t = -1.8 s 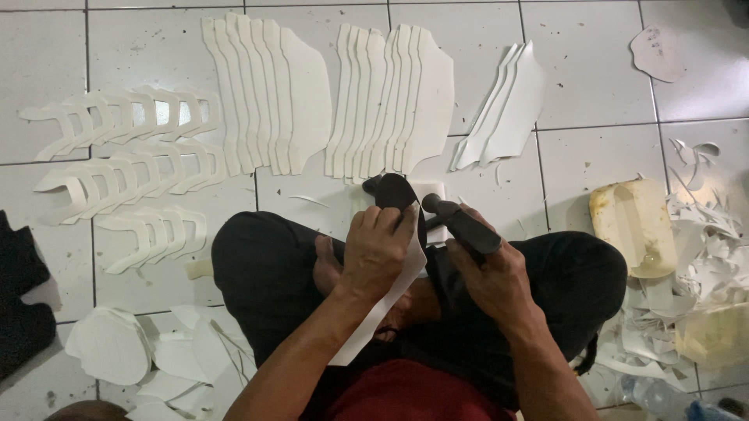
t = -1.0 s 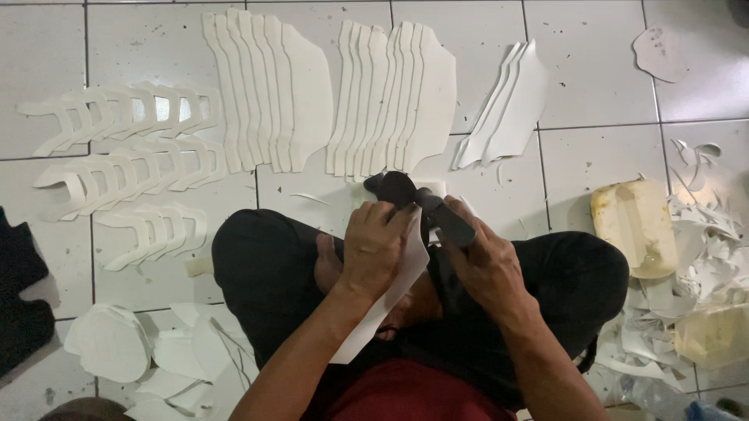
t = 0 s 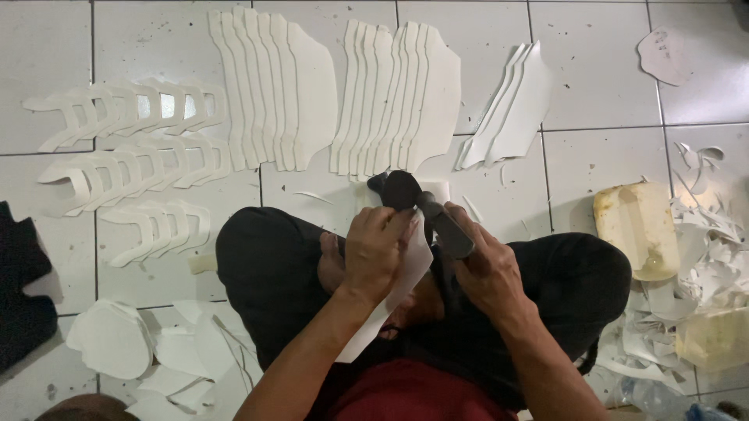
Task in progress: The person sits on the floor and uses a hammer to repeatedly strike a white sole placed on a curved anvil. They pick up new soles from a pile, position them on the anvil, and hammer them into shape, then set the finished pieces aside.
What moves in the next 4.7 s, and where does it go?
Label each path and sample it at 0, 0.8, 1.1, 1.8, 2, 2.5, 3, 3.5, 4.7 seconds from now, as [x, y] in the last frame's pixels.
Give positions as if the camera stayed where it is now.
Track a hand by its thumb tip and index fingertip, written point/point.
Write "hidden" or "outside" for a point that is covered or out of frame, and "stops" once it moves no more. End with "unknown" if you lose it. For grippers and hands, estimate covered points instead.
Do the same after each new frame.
dark cobbler's hammer: [446, 227] [449, 231] [450, 234] [443, 238] [438, 241] [440, 239] [438, 244] [441, 238] [440, 252]
left hand: [414, 219]/[410, 219] [414, 225]/[407, 228] [412, 224]/[406, 224] [408, 228]/[404, 226] [410, 228]/[405, 224] [408, 231]/[402, 225] [410, 229]/[401, 225] [404, 232]/[398, 227] [404, 233]/[399, 231]
right hand: [443, 243]/[449, 203] [443, 242]/[449, 205] [441, 246]/[450, 210] [432, 250]/[438, 213] [427, 252]/[432, 218] [431, 251]/[440, 216] [421, 254]/[431, 217] [424, 250]/[438, 212] [425, 262]/[431, 223]

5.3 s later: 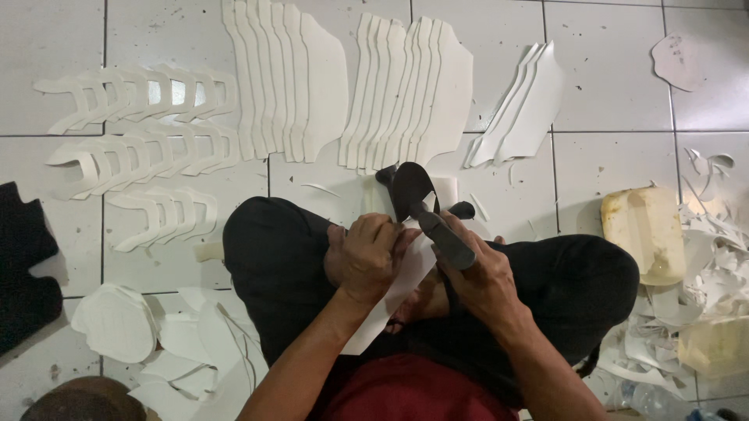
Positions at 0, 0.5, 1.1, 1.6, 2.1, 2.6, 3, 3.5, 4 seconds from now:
dark cobbler's hammer: [444, 237] [448, 244] [441, 246] [465, 224] [491, 243] [616, 160] [528, 208] [467, 220] [470, 213]
white sole piece: [400, 282] [400, 281] [399, 281] [410, 273] [439, 263] [508, 186] [434, 175] stops
left hand: [416, 229]/[401, 229] [416, 228]/[408, 227] [407, 224]/[402, 234] [412, 237]/[403, 225] [436, 250]/[422, 231] [425, 244]/[421, 234] [432, 201]/[420, 194] [427, 202]/[425, 197] [432, 201]/[427, 196]
right hand: [434, 253]/[446, 214] [434, 255]/[439, 217] [435, 258]/[442, 214] [440, 243]/[456, 226] [465, 267]/[468, 255] [570, 151]/[598, 154] [493, 214]/[503, 230] [453, 236]/[465, 206] [456, 228]/[470, 195]

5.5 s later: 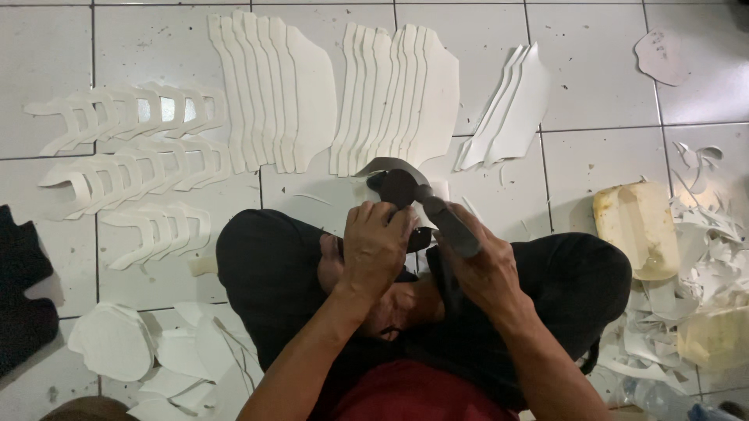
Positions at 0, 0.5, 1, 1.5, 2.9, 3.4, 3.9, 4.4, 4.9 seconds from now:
dark cobbler's hammer: [449, 225] [440, 226] [445, 225] [452, 230] [430, 243] [423, 250] [457, 226] [502, 207] [485, 209]
white sole piece: [413, 179] [417, 180] [419, 178] [419, 178] [424, 195] [425, 198] [423, 189] [434, 199] [447, 228]
left hand: [417, 214]/[408, 214] [412, 218]/[406, 217] [418, 216]/[410, 220] [415, 219]/[408, 221] [406, 230]/[400, 230] [405, 234]/[399, 236] [412, 228]/[396, 238] [416, 221]/[408, 220] [455, 258]/[450, 269]
right hand: [439, 239]/[447, 203] [436, 246]/[441, 208] [441, 242]/[442, 208] [437, 238]/[447, 205] [428, 259]/[428, 226] [425, 268]/[426, 233] [438, 241]/[447, 243] [507, 191]/[494, 197] [485, 205]/[475, 211]

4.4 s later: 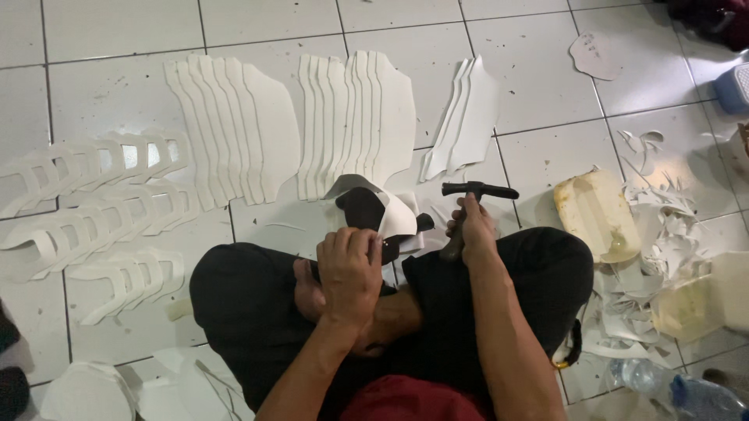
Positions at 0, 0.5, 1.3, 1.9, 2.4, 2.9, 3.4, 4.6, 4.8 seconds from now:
dark cobbler's hammer: [466, 210] [450, 215] [439, 229] [439, 229] [439, 229] [439, 229] [439, 229] [435, 200] [436, 201]
white sole piece: [394, 212] [401, 238] [454, 267] [444, 274] [468, 279] [547, 190] hidden hidden hidden
left hand: [380, 235]/[373, 235] [413, 265]/[410, 277] [435, 285]/[429, 250] [428, 284]/[429, 277] [428, 322]/[418, 330] [408, 312]/[407, 307] [409, 301]/[410, 304] [316, 165]/[304, 161] [311, 158]/[305, 160]
right hand: [469, 194]/[458, 202] [450, 210]/[442, 218] [455, 276]/[449, 267] [444, 285]/[442, 267] [487, 274]/[490, 248] [549, 197]/[579, 162] [474, 194]/[477, 198] [423, 198]/[439, 201] [427, 199]/[441, 203]

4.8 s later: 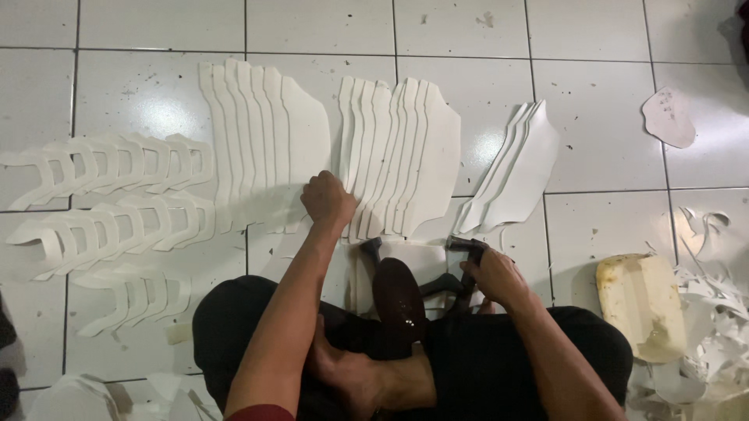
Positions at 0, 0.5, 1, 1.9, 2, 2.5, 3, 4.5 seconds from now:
dark cobbler's hammer: [470, 267] [476, 266] [478, 266] [531, 281] [538, 289] [530, 331] [456, 338] [453, 343]
white sole piece: [345, 152] [332, 148] [297, 205] [405, 415] [396, 404] [380, 405] [374, 398] [387, 403]
left hand: [341, 190]/[334, 190] [326, 169]/[325, 175] [281, 213]/[276, 211] [375, 413]/[388, 391] [371, 415]/[382, 390] [349, 420]/[359, 395] outside/[356, 397] [397, 321]/[397, 311]
right hand: [461, 262]/[474, 264] [445, 281]/[482, 267] [459, 274]/[489, 262] [515, 278]/[528, 276] [518, 286]/[538, 285] [508, 329]/[514, 321] [440, 359]/[450, 328] [437, 361]/[454, 332]

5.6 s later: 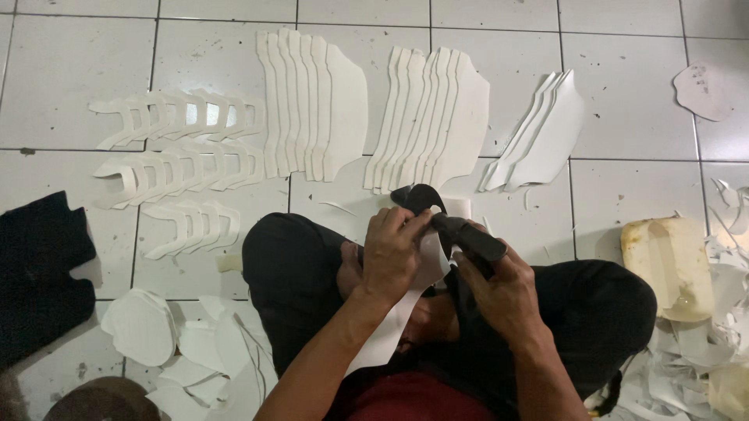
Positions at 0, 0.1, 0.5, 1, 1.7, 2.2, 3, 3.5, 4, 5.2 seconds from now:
dark cobbler's hammer: [469, 239] [469, 238] [469, 240] [471, 236] [481, 228] [463, 228] [471, 235] [461, 233] [465, 230] [460, 235]
left hand: [421, 224]/[431, 216] [424, 222]/[432, 216] [427, 221]/[428, 208] [426, 220]/[431, 218] [424, 222]/[432, 216] [424, 227]/[432, 218] [428, 225]/[427, 222] [423, 227]/[427, 223] [427, 229]/[426, 234] [426, 232]/[425, 235]
right hand: [453, 255]/[467, 225] [454, 254]/[468, 224] [454, 254]/[464, 240] [457, 249]/[470, 245] [468, 244]/[483, 210] [462, 246]/[469, 206] [466, 241]/[475, 206] [460, 250]/[468, 213] [461, 242]/[470, 207] [458, 251]/[463, 216]

